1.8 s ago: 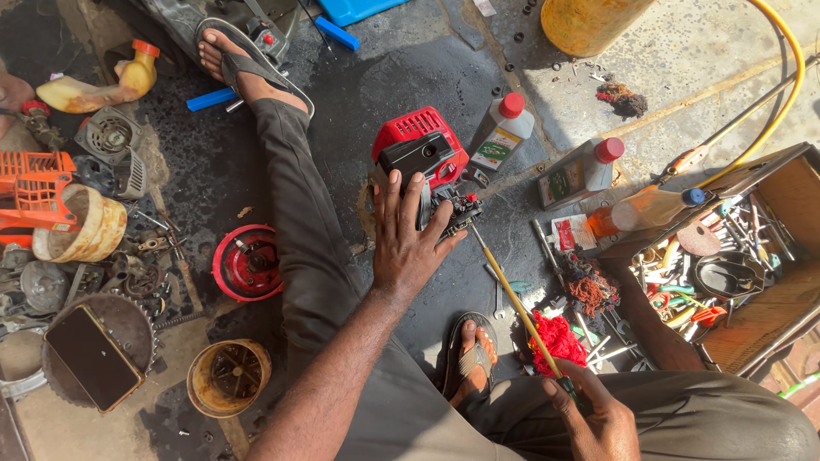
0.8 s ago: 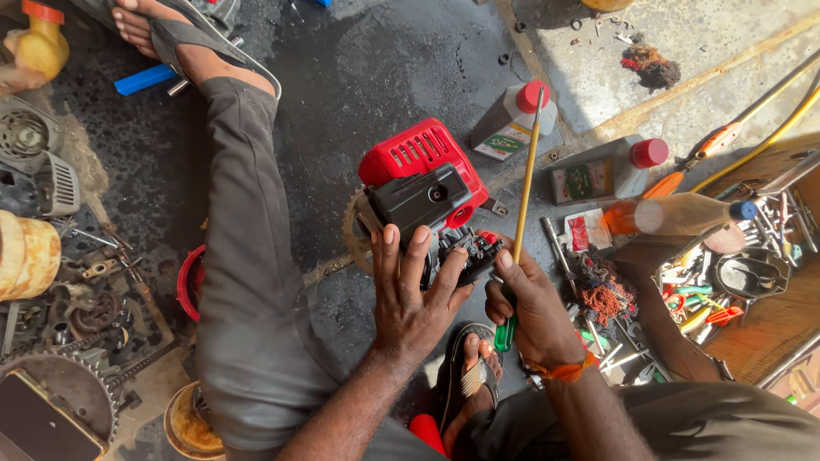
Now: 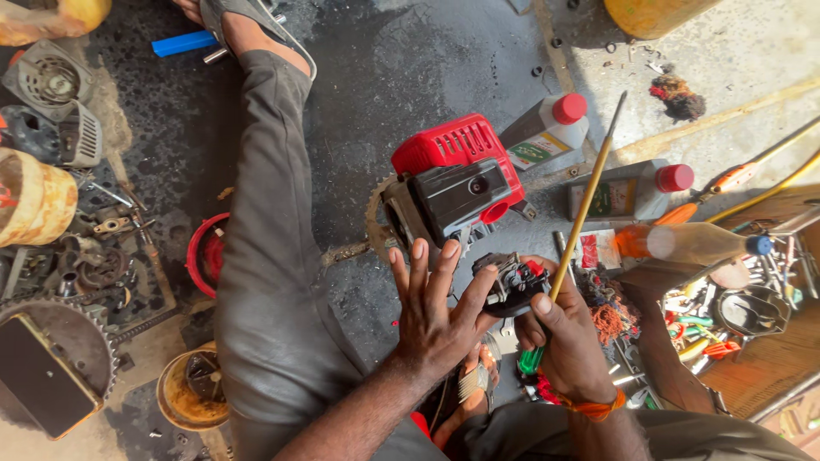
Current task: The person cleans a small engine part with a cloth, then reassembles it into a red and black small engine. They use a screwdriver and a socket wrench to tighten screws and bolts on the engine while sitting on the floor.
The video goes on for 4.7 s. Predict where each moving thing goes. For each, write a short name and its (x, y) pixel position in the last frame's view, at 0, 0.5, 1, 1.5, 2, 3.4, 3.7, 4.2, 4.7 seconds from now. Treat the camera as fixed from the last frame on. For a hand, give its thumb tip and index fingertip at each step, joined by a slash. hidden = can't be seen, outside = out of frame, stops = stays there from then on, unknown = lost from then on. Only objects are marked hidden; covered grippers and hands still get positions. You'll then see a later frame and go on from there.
long yellow screwdriver with green handle: (577, 230) (613, 407) outside outside outside outside outside outside outside
carburetor assembly with black plate and red knob: (511, 284) outside outside outside outside outside outside outside outside
left hand: (499, 301)/(491, 271) outside outside outside outside outside outside outside outside
right hand: (536, 299)/(525, 261) outside outside outside outside outside outside outside outside

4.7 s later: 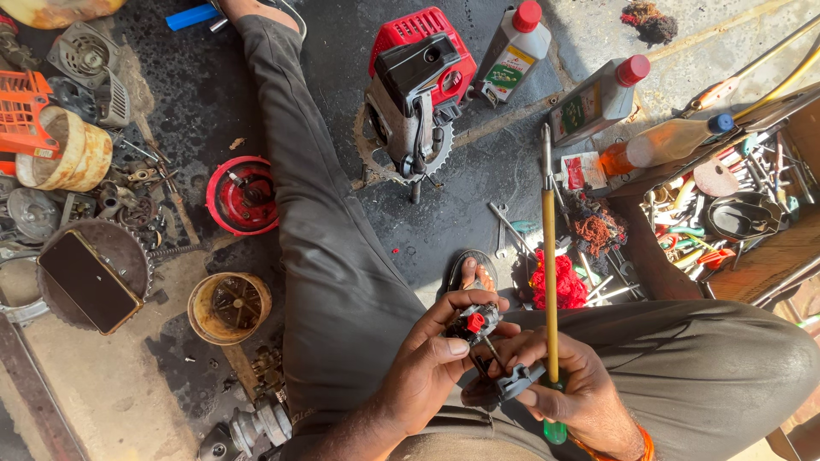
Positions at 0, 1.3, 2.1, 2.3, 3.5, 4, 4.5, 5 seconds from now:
long yellow screwdriver with green handle: (551, 282) (557, 296) (558, 290) (557, 287) (516, 331) (482, 359) (519, 287) (544, 271)
carburetor assembly with black plate and red knob: (488, 352) (495, 351) (497, 349) (497, 350) (500, 358) (493, 379) (506, 349) (505, 320)
left hand: (458, 347)/(489, 300) (469, 342)/(495, 300) (473, 336)/(502, 306) (474, 336)/(502, 307) (491, 358)/(520, 319) (486, 387)/(518, 339) (492, 322)/(502, 312) (502, 334)/(487, 298)
right hand: (518, 395)/(523, 366) (522, 395)/(507, 368) (524, 388)/(511, 355) (520, 378)/(513, 346) (524, 397)/(524, 345) (515, 411)/(519, 362) (520, 363)/(515, 312) (525, 323)/(523, 294)

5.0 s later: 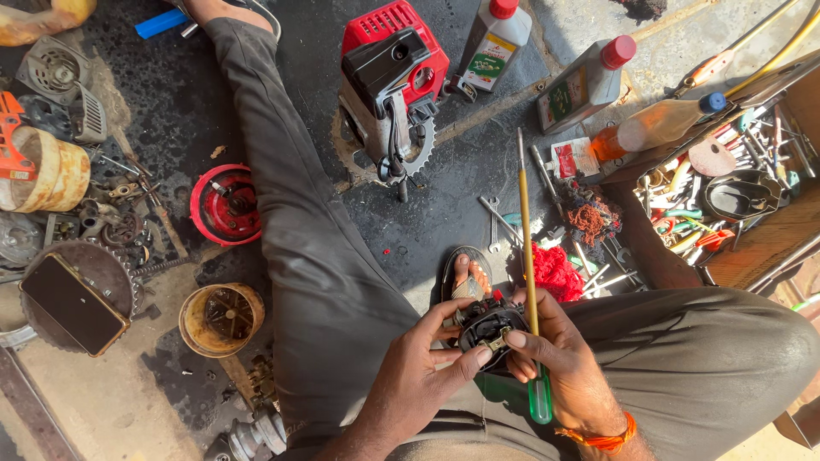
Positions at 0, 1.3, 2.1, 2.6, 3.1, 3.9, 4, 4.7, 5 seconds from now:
long yellow screwdriver with green handle: (530, 275) (462, 53) (454, 12) (454, 16) (461, 19) (453, 18) (454, 16) (452, 19) (451, 27)
carburetor assembly with black plate and red knob: (491, 330) (442, 98) (423, 64) (429, 81) (420, 60) (417, 55) (417, 56) (415, 55) (419, 61)
red and black small engine: (391, 77) (391, 77) (391, 77) (391, 77) (405, 63) (408, 65) (409, 65) (411, 64) (403, 61)
left hand: (485, 348)/(472, 308) (433, 123)/(411, 89) (411, 80)/(391, 52) (410, 85)/(388, 59) (427, 85)/outside (422, 78)/outside (422, 78)/outside (425, 85)/outside (423, 88)/outside
right hand: (512, 331)/(510, 299) (456, 118)/(447, 91) (439, 80)/(435, 66) (439, 81)/(434, 66) (444, 76)/(435, 64) (431, 79)/(430, 68) (428, 79)/(431, 67) (426, 76)/(429, 60) (428, 85)/(432, 79)

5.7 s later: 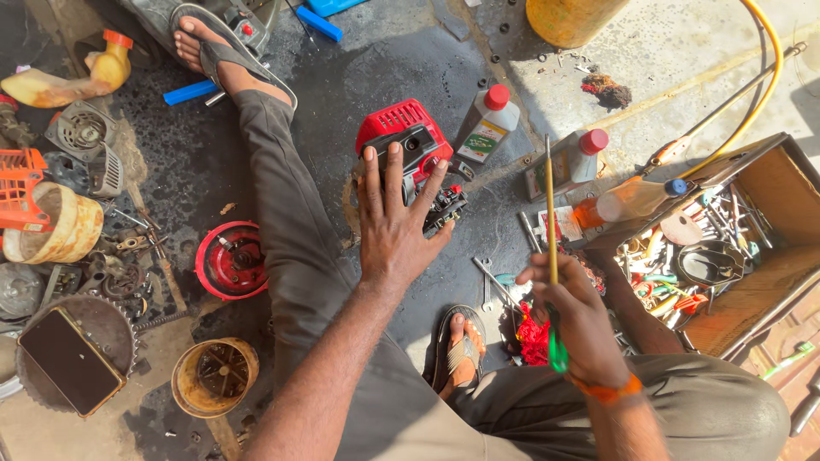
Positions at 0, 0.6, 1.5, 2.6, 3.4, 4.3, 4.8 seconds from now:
long yellow screwdriver with green handle: (553, 252) (537, 326) (522, 324) (530, 330) (532, 329) (535, 318) (534, 319)
carburetor assembly with black plate and red knob: (443, 209) (454, 222) (448, 220) (451, 217) (449, 215) (446, 209) (446, 208)
left hand: (449, 222)/(445, 161) (457, 235)/(454, 176) (454, 232)/(448, 175) (455, 231)/(450, 174) (455, 229)/(449, 172) (451, 223)/(441, 163) (453, 224)/(442, 165)
right hand: (538, 287)/(532, 263) (565, 400)/(565, 366) (553, 391)/(554, 358) (567, 377)/(548, 369) (575, 368)/(549, 368) (576, 352)/(554, 358) (571, 352)/(550, 359)

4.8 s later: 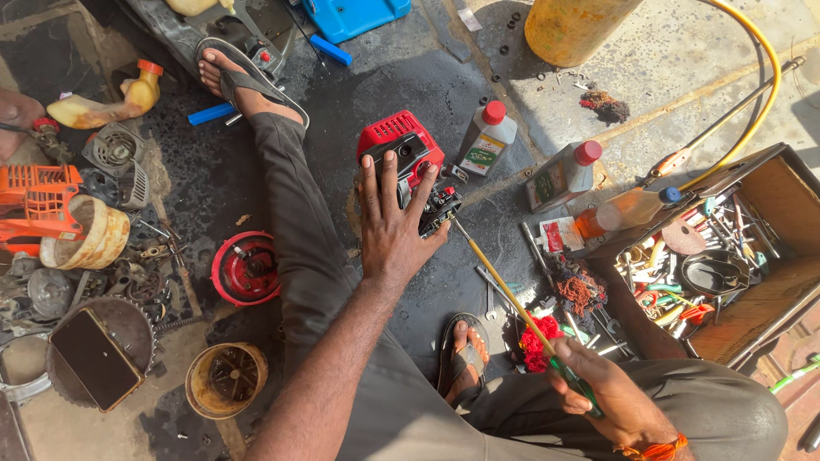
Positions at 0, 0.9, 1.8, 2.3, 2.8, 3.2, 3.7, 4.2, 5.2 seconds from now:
long yellow screwdriver with green handle: (527, 316) (528, 314) (526, 295) (526, 280) (517, 283) (516, 315) stops
red and black small engine: (397, 160) (397, 160) (391, 169) (386, 163) (383, 162) (373, 163) (380, 162) stops
left hand: (447, 225)/(435, 168) (445, 223)/(433, 167) (445, 228)/(428, 168) (448, 223)/(423, 168) (441, 223)/(416, 165) (429, 224)/(407, 166) (434, 228)/(412, 170) stops
right hand: (562, 347)/(543, 356) (566, 342)/(546, 349) (554, 317)/(535, 319) (535, 317)/(521, 314) (542, 318)/(527, 310) (561, 349)/(531, 353) (547, 358)/(535, 352) (548, 353)/(521, 353) (531, 367)/(525, 354)

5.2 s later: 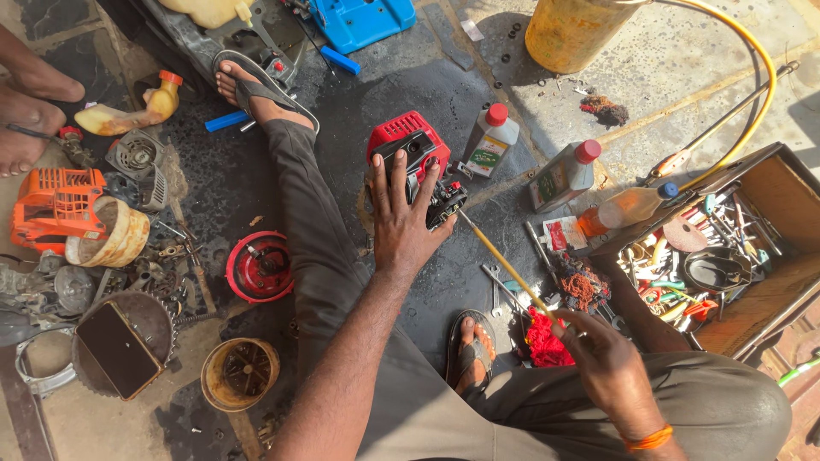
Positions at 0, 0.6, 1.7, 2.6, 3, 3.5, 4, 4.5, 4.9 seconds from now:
long yellow screwdriver with green handle: (536, 300) (538, 295) (520, 317) (523, 308) (516, 308) (515, 306) (506, 316) (503, 328) (505, 328)
left hand: (453, 219)/(435, 166) (453, 215)/(435, 163) (466, 255)/(475, 245) (488, 250)/(488, 262) (487, 262)/(507, 268) (439, 134)/(402, 113) (448, 153)/(416, 106) (454, 158)/(422, 108) (452, 160)/(419, 110)
right hand: (547, 340)/(541, 330) (556, 332)/(542, 315) (539, 364)/(543, 341) (558, 368)/(559, 352) (548, 367)/(549, 347) (546, 365)/(549, 334) (540, 361)/(527, 356) (526, 371)/(516, 372) (531, 363)/(516, 363)

